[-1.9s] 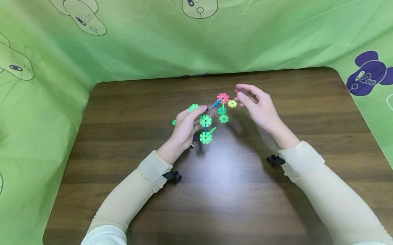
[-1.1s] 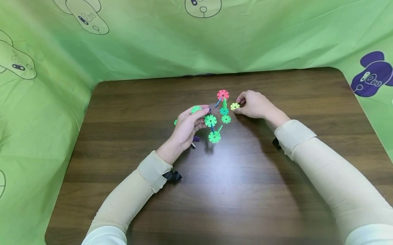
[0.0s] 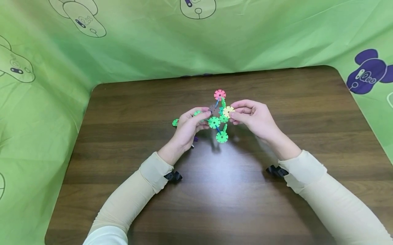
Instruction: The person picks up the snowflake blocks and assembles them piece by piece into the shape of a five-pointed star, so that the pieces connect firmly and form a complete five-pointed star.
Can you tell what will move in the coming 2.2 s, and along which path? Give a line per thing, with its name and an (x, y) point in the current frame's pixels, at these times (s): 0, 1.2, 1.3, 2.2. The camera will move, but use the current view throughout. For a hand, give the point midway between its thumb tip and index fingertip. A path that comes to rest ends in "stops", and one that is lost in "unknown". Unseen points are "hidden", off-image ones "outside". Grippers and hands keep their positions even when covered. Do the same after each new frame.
multicolored snowflake block assembly: (214, 116) (212, 123) (212, 123) (209, 127)
yellow snowflake block: (228, 112) (222, 116) (223, 116) (219, 119)
right hand: (240, 112) (234, 116) (234, 116) (231, 117)

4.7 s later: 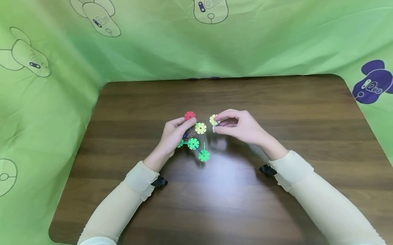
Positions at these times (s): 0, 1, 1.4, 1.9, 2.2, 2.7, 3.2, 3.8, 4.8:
multicolored snowflake block assembly: (193, 137) (213, 128) (215, 128) (217, 130) (216, 129) (212, 127) (212, 127) (216, 125) (219, 132)
yellow snowflake block: (200, 128) (217, 117) (218, 117) (220, 119) (218, 118) (213, 116) (213, 116) (215, 114) (215, 124)
yellow, white and purple snowflake cluster: (215, 121) (231, 110) (233, 112) (233, 115) (231, 113) (225, 111) (224, 109) (225, 105) (217, 110)
left hand: (206, 123) (225, 114) (227, 116) (229, 119) (226, 118) (221, 116) (220, 114) (222, 114) (230, 116)
right hand: (225, 125) (243, 113) (241, 116) (240, 119) (243, 113) (242, 119) (241, 123) (244, 118) (240, 120)

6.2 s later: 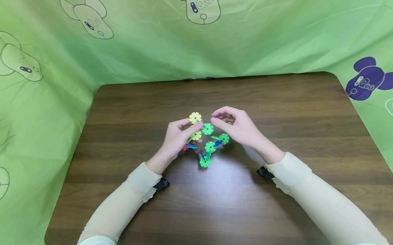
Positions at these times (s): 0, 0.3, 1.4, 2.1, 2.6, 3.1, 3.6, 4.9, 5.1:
multicolored snowflake block assembly: (204, 141) (181, 147) (173, 149) (196, 136) (209, 131) (212, 128) (215, 127) (220, 127) (222, 130)
yellow snowflake block: (196, 135) (173, 141) (165, 143) (186, 130) (200, 126) (204, 127) (207, 127) (212, 129) (213, 134)
yellow, white and purple snowflake cluster: (195, 119) (173, 126) (165, 129) (185, 115) (196, 111) (197, 111) (198, 112) (202, 114) (202, 120)
green snowflake block: (208, 129) (184, 135) (174, 138) (197, 123) (210, 117) (212, 116) (214, 114) (220, 116) (222, 120)
green and pink snowflake cluster: (179, 124) (179, 124) (182, 120) (211, 110) (223, 106) (227, 105) (229, 105) (235, 105) (233, 109)
left hand: (212, 123) (190, 130) (182, 132) (202, 116) (216, 114) (220, 115) (222, 114) (229, 115) (231, 118)
right hand: (222, 119) (208, 119) (195, 123) (220, 113) (230, 110) (233, 109) (235, 109) (240, 109) (237, 113)

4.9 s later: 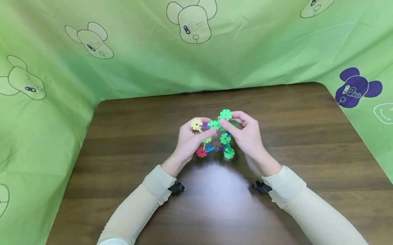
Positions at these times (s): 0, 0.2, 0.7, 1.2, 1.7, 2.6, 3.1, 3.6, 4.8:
multicolored snowflake block assembly: (214, 137) (217, 139) (214, 140) (211, 140) (213, 139) (218, 136) (219, 136) (220, 138) (222, 142)
yellow snowflake block: (208, 139) (208, 143) (203, 145) (201, 146) (204, 145) (212, 141) (212, 142) (213, 143) (211, 148)
yellow, white and purple snowflake cluster: (197, 125) (197, 131) (190, 134) (193, 138) (197, 142) (204, 141) (204, 142) (206, 143) hidden
green snowflake block: (213, 126) (214, 130) (204, 131) (200, 131) (204, 134) (211, 131) (211, 131) (213, 132) (208, 132)
green and pink snowflake cluster: (225, 116) (222, 120) (210, 120) (204, 120) (205, 119) (210, 116) (210, 116) (212, 117) (212, 121)
teal snowflake block: (220, 124) (220, 124) (220, 124) (220, 124) (225, 123) (224, 126) (223, 127) (224, 128) (222, 132)
right hand: (233, 119) (230, 123) (236, 113) (231, 126) (237, 122) (235, 125) stops

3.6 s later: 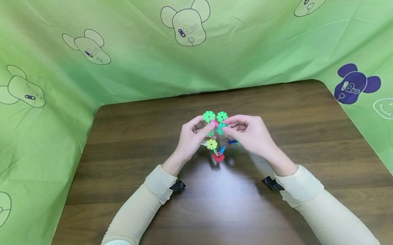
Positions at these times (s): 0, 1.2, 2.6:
right hand: (232, 128) (232, 126) (241, 125)

